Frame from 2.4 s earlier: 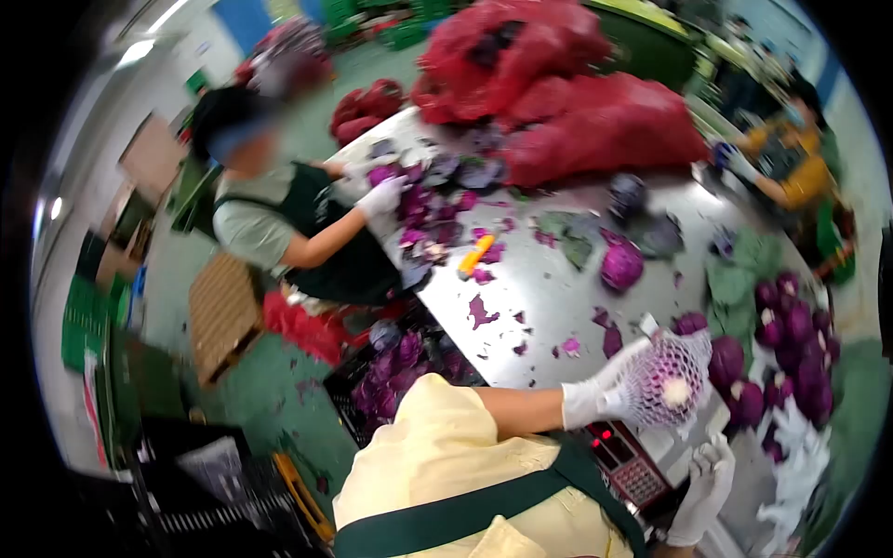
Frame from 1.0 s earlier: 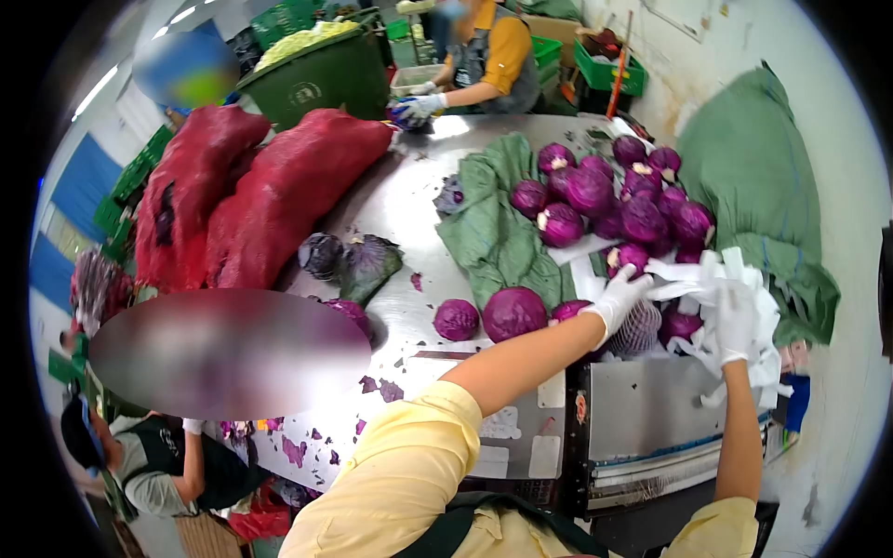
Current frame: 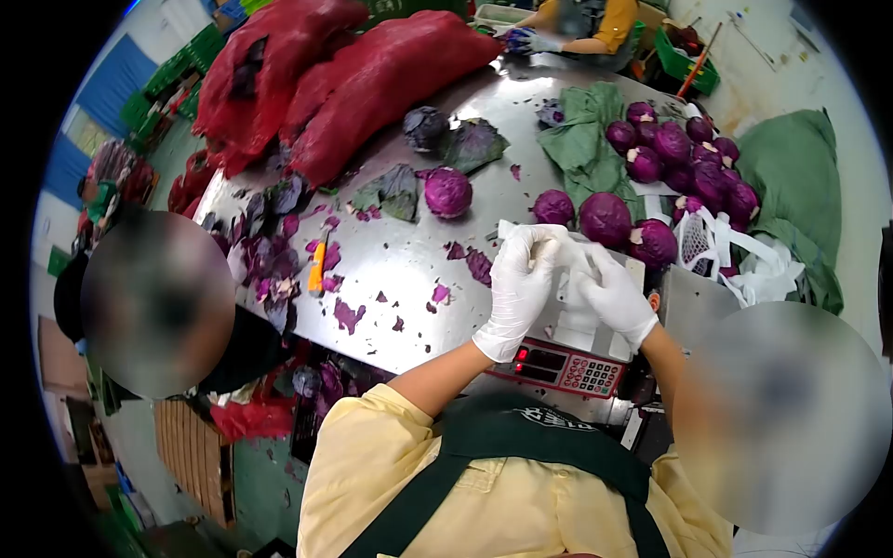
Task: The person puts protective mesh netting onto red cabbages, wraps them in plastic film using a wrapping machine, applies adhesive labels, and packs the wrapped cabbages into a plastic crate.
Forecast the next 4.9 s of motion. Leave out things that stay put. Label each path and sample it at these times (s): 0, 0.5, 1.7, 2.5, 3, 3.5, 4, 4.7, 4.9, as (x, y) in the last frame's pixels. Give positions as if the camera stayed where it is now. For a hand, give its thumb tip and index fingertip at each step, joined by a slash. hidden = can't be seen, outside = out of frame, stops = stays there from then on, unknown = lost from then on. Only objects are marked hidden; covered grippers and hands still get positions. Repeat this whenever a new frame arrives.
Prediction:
red cabbage: (448, 193) (448, 193) (448, 193) (456, 190) (576, 273) (584, 258) (570, 288) (559, 381) (559, 393)
white mesh sleeve: (572, 279) (554, 310) (531, 299) (455, 183) (579, 268) (566, 292) (573, 277) (553, 382) (560, 390)
left hand: (555, 244)/(553, 235) (535, 280)/(531, 252) (482, 296)/(490, 298) (431, 176)/(441, 188) (551, 242)/(543, 245) (520, 270)/(517, 271) (543, 264)/(540, 256) (521, 317)/(547, 319) (535, 322)/(557, 335)
right hand: (582, 264)/(579, 239) (565, 314)/(560, 325) (526, 262)/(523, 245) (472, 166)/(479, 183) (607, 249)/(605, 250) (611, 286)/(605, 287) (607, 262)/(589, 257) (595, 349)/(571, 349) (598, 371)/(575, 366)

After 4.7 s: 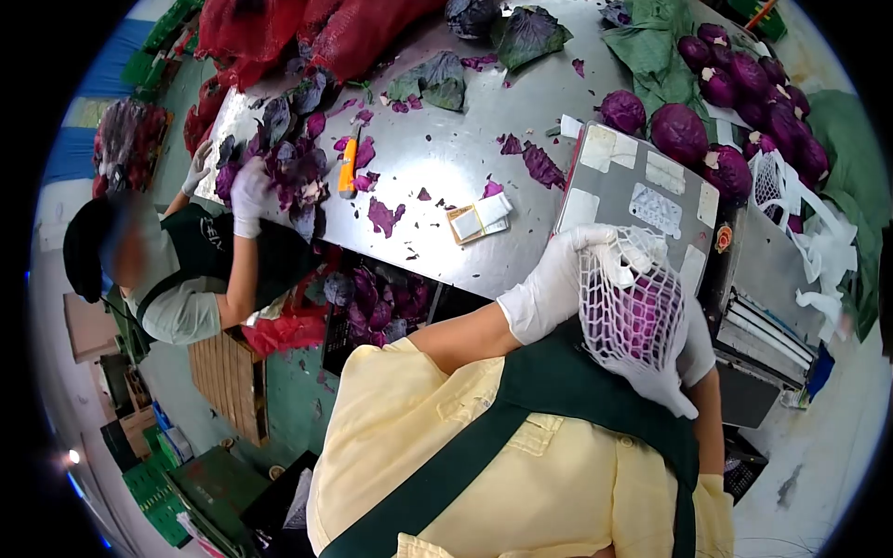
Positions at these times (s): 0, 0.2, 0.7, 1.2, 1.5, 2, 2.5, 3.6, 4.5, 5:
red cabbage: (642, 312) (644, 328) (714, 288) (709, 270) (711, 271) (730, 186) (739, 147) (714, 108) stops
white mesh sleeve: (635, 312) (651, 325) (719, 287) (715, 270) (715, 269) (734, 179) (739, 148) (714, 108) stops
stack of orange and white labels: (479, 219) (479, 219) (488, 211) (480, 207) (479, 206) (520, 219) (514, 199) (584, 164) (878, 363) hidden
left hand: (611, 228)/(642, 236) (635, 239)/(660, 260) (473, 230)/(470, 193) (463, 218)/(467, 197) (466, 215)/(468, 208) (508, 209)/(510, 195) (508, 199)/(502, 186) (558, 167)/(551, 159) (779, 248)/(786, 236) (755, 266)/(757, 257)
right hand: (679, 278)/(652, 273) (676, 304)/(651, 293) (720, 289)/(703, 268) (716, 279)/(697, 259) (716, 276)/(697, 255) (750, 186)/(727, 167) (752, 116)/(758, 125) (673, 111)/(669, 92) (873, 359)/(868, 350) (832, 291)/(842, 274)

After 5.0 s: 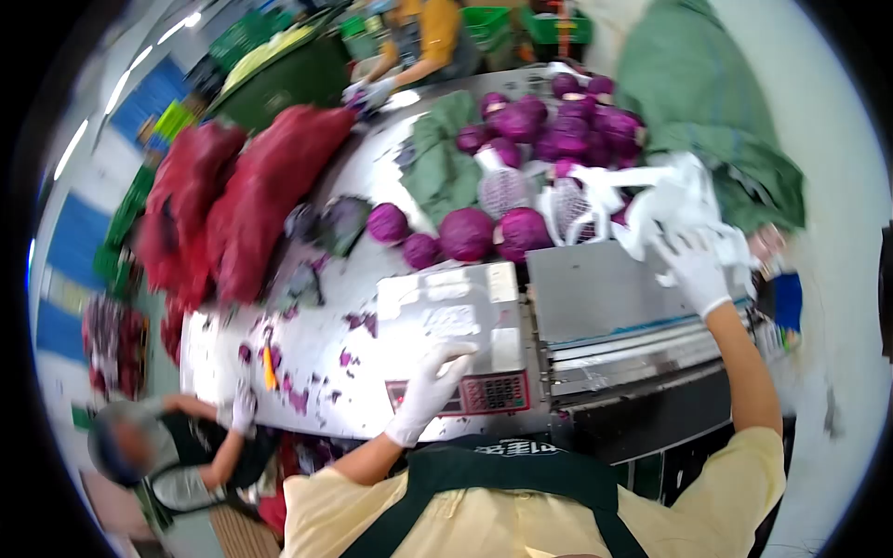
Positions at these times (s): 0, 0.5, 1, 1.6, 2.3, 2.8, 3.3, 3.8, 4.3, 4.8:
red cabbage: (388, 223) (388, 223) (388, 223) (388, 223) (388, 223) (394, 240) (406, 302) (399, 309) (407, 290) (393, 389)
white mesh sleeve: (670, 244) (504, 298) (389, 365) (393, 355) (398, 305) (399, 238) (439, 318) (422, 398) (400, 283) (402, 400)
left hand: (467, 359)/(472, 348) (375, 352)/(375, 331) (326, 343)/(325, 335) (330, 327)/(329, 324) (339, 287)/(342, 285) (360, 236)/(376, 240) (382, 295)/(384, 291) (374, 365)/(385, 371) (366, 300)/(377, 306) (342, 362)/(375, 366)
right hand: (671, 273)/(669, 246) (445, 287)/(436, 275) (349, 354)/(365, 357) (358, 344)/(368, 353) (358, 275)/(355, 283) (379, 212)/(388, 217) (415, 304)/(418, 295) (422, 379)/(423, 377) (393, 266)/(404, 266) (382, 384)/(385, 385)

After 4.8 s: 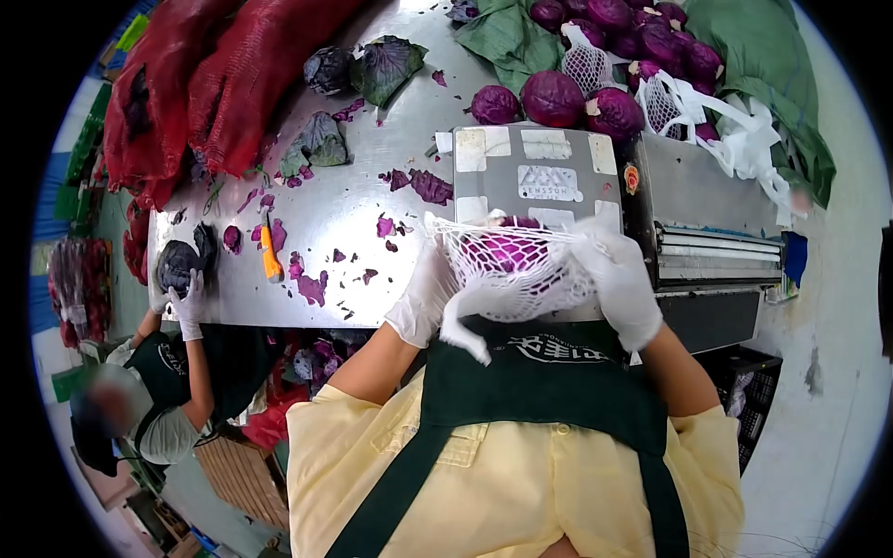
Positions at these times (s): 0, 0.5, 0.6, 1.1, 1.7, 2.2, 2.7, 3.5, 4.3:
red cabbage: (513, 255) (532, 284) (562, 290) (609, 104) (678, 72) (683, 80) stops
white mesh sleeve: (511, 272) (529, 289) (543, 283) (599, 107) (676, 73) (683, 80) stops
white mesh sleeve: hidden hidden hidden (747, 94) (734, 61) (683, 119) (645, 156) (554, 159) (550, 100)
left hand: (440, 214)/(497, 220) (490, 202)/(531, 204) (508, 185)/(537, 186) (622, 50)/(656, 70) (693, 37)/(679, 43) (653, 52)/(635, 36) (555, 160)/(561, 160) (555, 114)/(569, 118) (527, 41)/(535, 49)
right hand: (579, 236)/(558, 242) (606, 239)/(578, 237) (610, 229)/(573, 235) (751, 92)/(745, 84) (787, 76)/(785, 75) (776, 127)/(776, 135) (625, 191)/(608, 181) (607, 101)/(606, 103) (588, 62)/(581, 65)

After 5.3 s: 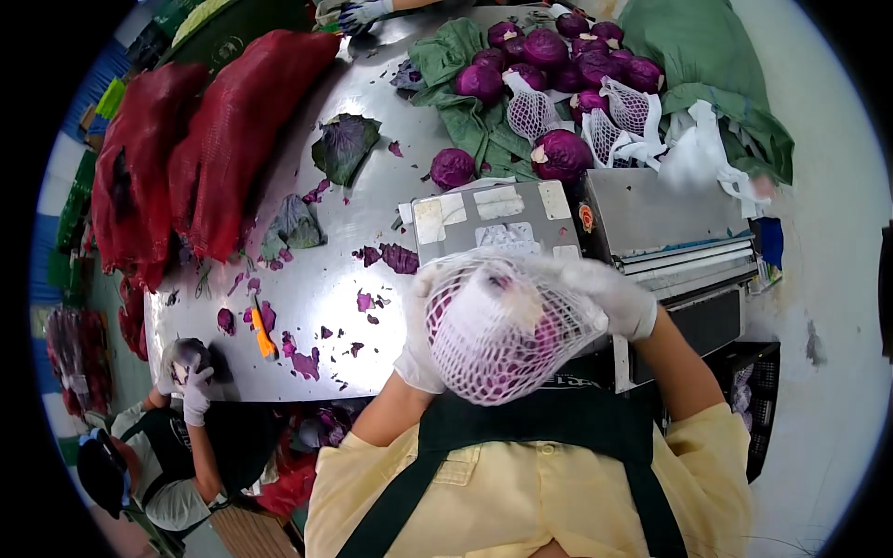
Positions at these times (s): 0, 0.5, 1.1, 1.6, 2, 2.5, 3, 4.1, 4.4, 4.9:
large red cabbage: (500, 329) (575, 242) (572, 90) (570, 99) (562, 111) stops
white mesh sleeve: (500, 329) (567, 247) (568, 92) (569, 100) (562, 111) stops
white mesh sleeve: hidden hidden (673, 152) (673, 152) (604, 147) (619, 136) (570, 250) (624, 237) (608, 214) (562, 153)
left hand: (444, 268)/(481, 258) (475, 194)/(494, 178) (577, 50)/(593, 64) (583, 76)/(564, 70) (548, 169)/(555, 172) (509, 203)/(516, 198) (522, 203)/(517, 177) (549, 194)/(545, 184) (555, 195)/(556, 187) (540, 139)/(536, 154)
right hand: (568, 272)/(529, 273) (654, 202)/(617, 188) (676, 120)/(667, 116) (677, 129)/(668, 124) (616, 153)/(614, 151) (580, 130)/(580, 123) (543, 232)/(543, 231) (559, 203)/(554, 211) (584, 156)/(583, 150) (572, 130)/(570, 133)

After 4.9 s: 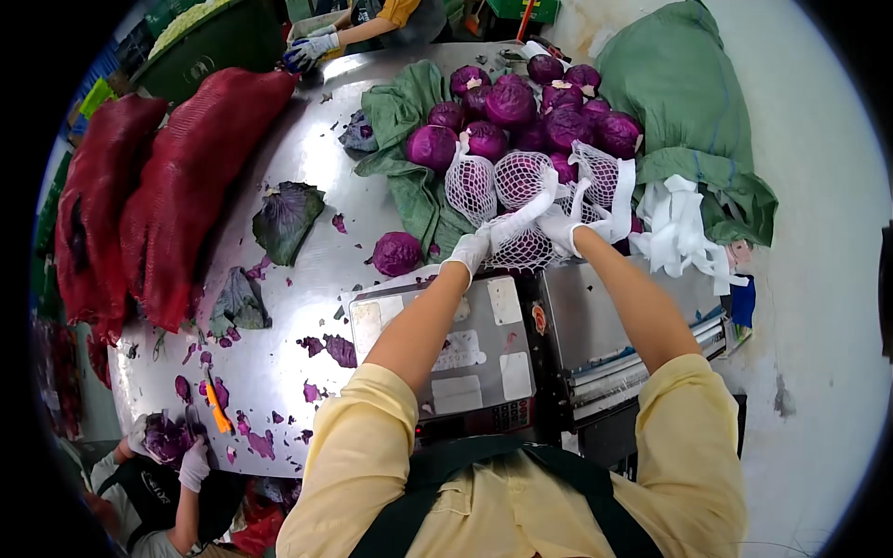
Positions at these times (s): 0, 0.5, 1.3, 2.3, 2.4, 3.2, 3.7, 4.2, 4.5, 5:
large red cabbage: (522, 241) (475, 258) (409, 406) (423, 517) (437, 530) (592, 384) (603, 187) (589, 168) (583, 176) (583, 176)
white mesh sleeve: (522, 234) (503, 265) (402, 386) (441, 507) (451, 504) (576, 372) (598, 189) (588, 168) (583, 176) (583, 176)
white mesh sleeve: hidden hidden hidden hidden hidden hidden hidden (617, 219) (654, 199) (585, 368)
left hand: (496, 225)/(492, 237) (437, 245)/(422, 235) (334, 387)/(341, 382) (386, 439)/(437, 452) (395, 453)/(439, 452) (373, 463)/(387, 402) (563, 147)/(587, 150) (596, 156)/(560, 138) (570, 191)/(558, 171) (526, 306)/(526, 281)
right hand: (535, 213)/(532, 213) (516, 278)/(507, 265) (450, 378)/(447, 370) (476, 549)/(460, 534) (477, 524)/(443, 503) (598, 427)/(575, 372) (663, 181)/(636, 181) (629, 182)/(635, 194) (666, 195)/(665, 200) (596, 352)/(585, 361)

